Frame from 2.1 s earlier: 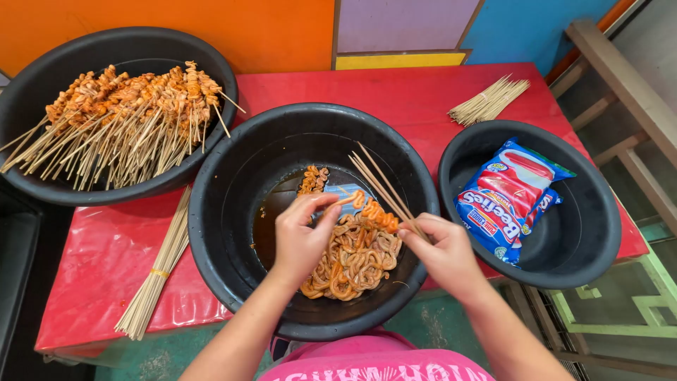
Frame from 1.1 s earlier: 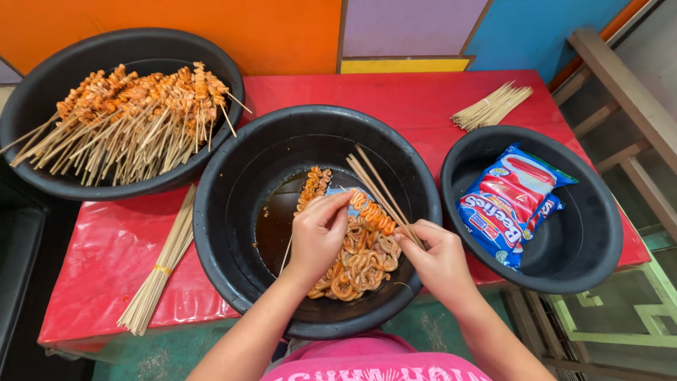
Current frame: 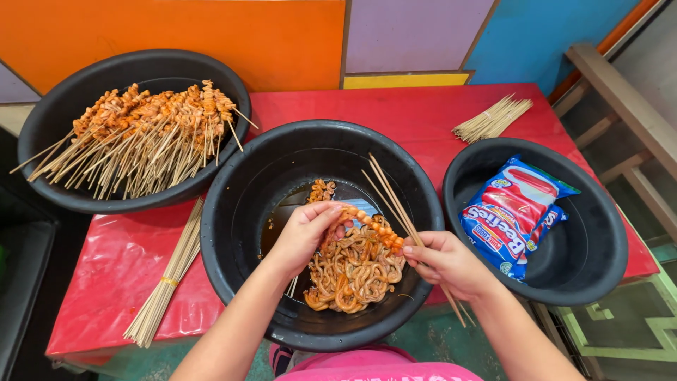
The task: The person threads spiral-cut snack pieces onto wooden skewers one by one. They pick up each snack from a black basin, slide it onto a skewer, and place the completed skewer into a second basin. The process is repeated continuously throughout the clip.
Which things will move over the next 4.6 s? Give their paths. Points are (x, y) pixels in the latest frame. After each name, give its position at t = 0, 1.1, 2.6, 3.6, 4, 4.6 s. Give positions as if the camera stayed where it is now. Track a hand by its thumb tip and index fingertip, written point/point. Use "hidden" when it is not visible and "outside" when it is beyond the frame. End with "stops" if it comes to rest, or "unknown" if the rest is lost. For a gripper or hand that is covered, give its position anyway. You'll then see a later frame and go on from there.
bunch of bare wooden skewers: (409, 229) (415, 232) (425, 246) (405, 223) (399, 227) (394, 230)
skewer threaded with orange spiral pieces: (379, 229) (383, 227) (395, 229) (386, 224) (367, 209) (362, 209)
left hand: (339, 209)/(353, 213) (349, 205)/(362, 207) (371, 219)/(381, 224) (377, 212)/(379, 220) (364, 205)/(365, 199) (354, 195)/(343, 184)
right hand: (409, 248)/(406, 254) (408, 247)/(408, 258) (415, 256)/(416, 269) (403, 250)/(403, 245) (394, 250)/(390, 245) (386, 245)/(382, 243)

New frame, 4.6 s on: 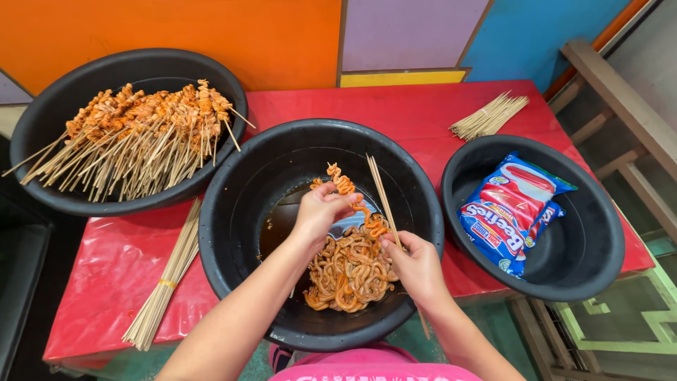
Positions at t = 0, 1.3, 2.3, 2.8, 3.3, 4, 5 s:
bunch of bare wooden skewers: (392, 228) (291, 316) (415, 246) (411, 253) (404, 243) (393, 240) (399, 234)
skewer threaded with orange spiral pieces: (360, 207) hidden (319, 197) stops
left hand: (352, 194)/(341, 183) (356, 115)/(359, 116) (358, 250)/(365, 247) (372, 233)/(358, 231) (350, 220)/(360, 217) (333, 208)/(338, 202) (331, 220)/(332, 208)
right hand: (385, 243)/(380, 242) (303, 323)/(291, 321) (411, 239)/(402, 237) (410, 272)/(406, 260) (403, 264)/(398, 260) (393, 260)/(386, 249) (401, 255)/(392, 244)

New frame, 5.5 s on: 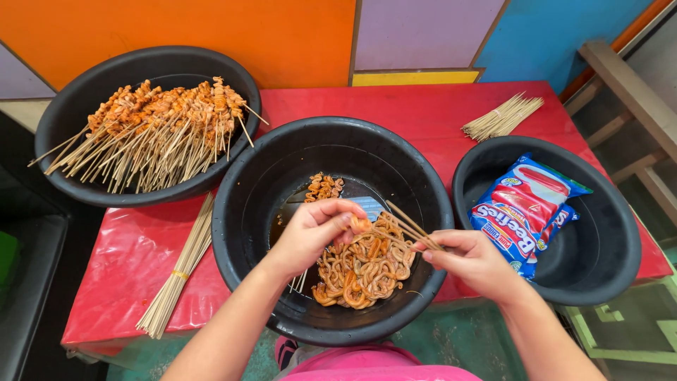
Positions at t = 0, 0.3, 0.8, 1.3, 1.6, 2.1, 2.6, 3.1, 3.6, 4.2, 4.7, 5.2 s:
bunch of bare wooden skewers: (421, 235) (415, 235) (412, 233) (407, 237) (409, 235) (407, 229) (415, 233) (406, 231) (396, 222) (426, 249) (418, 231) (397, 213)
skewer threaded with orange spiral pieces: (381, 232) (376, 227) (376, 222) (373, 224) (375, 224) (376, 220) (375, 225) (374, 220) (377, 220) (414, 231) (400, 222) (382, 213)
left hand: (348, 217)/(361, 217) (344, 204)/(345, 201) (343, 211)/(347, 201) (342, 209)/(343, 197) (343, 207)/(347, 198) (351, 223)/(355, 210) (352, 212)/(354, 206) (351, 212)/(357, 200) (369, 208)/(378, 212) (374, 246)/(367, 243) (379, 228)/(378, 229) (379, 236)/(377, 239)
right hand: (427, 255)/(416, 248) (419, 251)/(408, 242) (418, 255)/(408, 245) (410, 259)/(400, 248) (416, 257)/(406, 247) (406, 252)/(398, 242) (420, 252)/(410, 244) (412, 252)/(402, 242) (398, 243)/(391, 235) (421, 251)/(412, 244) (411, 244)/(407, 237) (389, 240)/(383, 236)

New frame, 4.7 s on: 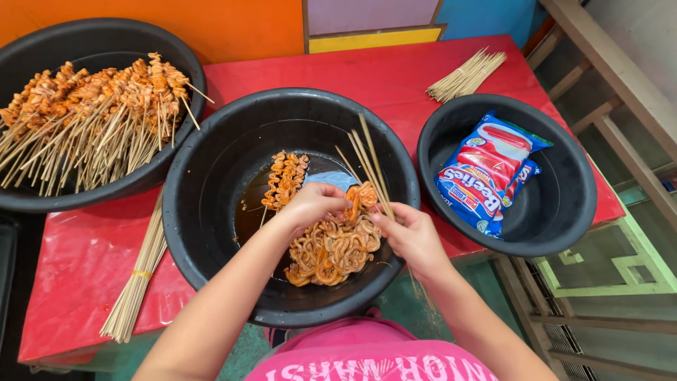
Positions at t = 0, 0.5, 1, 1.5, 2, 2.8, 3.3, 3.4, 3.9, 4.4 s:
bunch of bare wooden skewers: (385, 203) (362, 187) (378, 181) (369, 193) (370, 207) (364, 204) (380, 213) (379, 211) (366, 216) (349, 219)
skewer threaded with orange spiral pieces: (366, 196) (347, 189) (363, 185) (354, 202) (359, 220) (351, 217) (358, 220) (358, 219) (349, 218) (341, 224)
left hand: (348, 204)/(347, 206) (346, 212)/(345, 215) (333, 213)/(337, 211) (325, 219)/(335, 206) (313, 200)/(323, 195) (311, 208)/(318, 193) (304, 201)/(315, 197) (304, 199)/(313, 194) (297, 198)/(302, 185) (299, 203)/(303, 187)
right hand: (378, 217)/(374, 210) (356, 216)/(351, 212) (375, 212)/(377, 215) (373, 221)/(364, 219) (379, 237)/(373, 228) (372, 236)/(367, 228) (392, 231)/(384, 227) (392, 230)/(384, 225) (378, 237)/(371, 226) (363, 239)/(359, 229)

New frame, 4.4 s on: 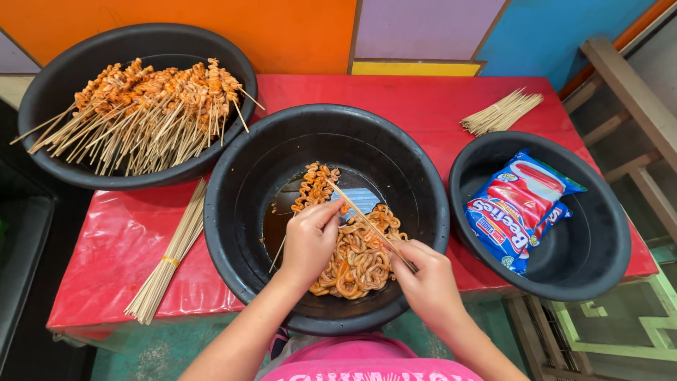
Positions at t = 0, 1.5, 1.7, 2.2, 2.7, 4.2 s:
bunch of bare wooden skewers: (381, 235) (408, 233) (406, 235) (395, 230) (392, 221) (417, 229)
skewer threaded with orange spiral pieces: (372, 239) (384, 235) (383, 234) (379, 232) (377, 225) (395, 231)
left hand: (335, 213)/(340, 199) (341, 209)/(348, 203) (341, 202)/(341, 198) (342, 207)/(343, 197) (359, 214)/(357, 200) (356, 205)/(353, 201)
right hand: (393, 257)/(389, 247) (415, 256)/(407, 245) (411, 258)/(404, 245) (400, 258)/(395, 247) (395, 249)/(390, 239) (417, 261)/(413, 249)

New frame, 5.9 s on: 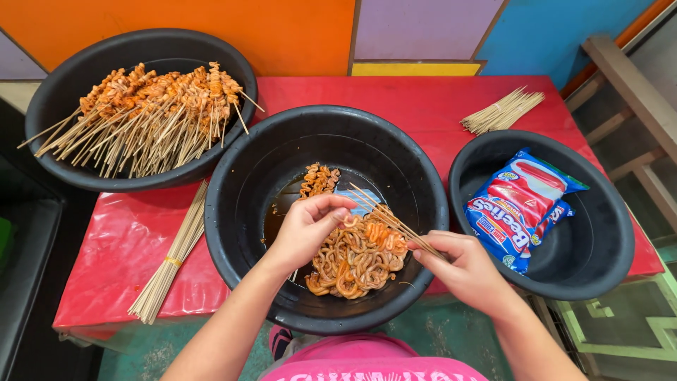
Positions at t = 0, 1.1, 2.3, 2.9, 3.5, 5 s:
bunch of bare wooden skewers: (405, 231) (398, 226) (404, 220) (394, 206) (427, 216) (395, 203)
skewer threaded with orange spiral pieces: (385, 237) (380, 232) (381, 221) (376, 215) (403, 218) (378, 207)
left hand: (344, 210)/(353, 205) (332, 204)/(337, 195) (341, 198)/(353, 204) (361, 200)/(366, 204) (365, 235)/(364, 231) (356, 208)/(362, 213)
right hand: (419, 254)/(412, 247) (409, 255)/(402, 246) (408, 245)/(400, 235) (397, 236)/(389, 227) (425, 245)/(420, 235) (389, 238)/(390, 239)

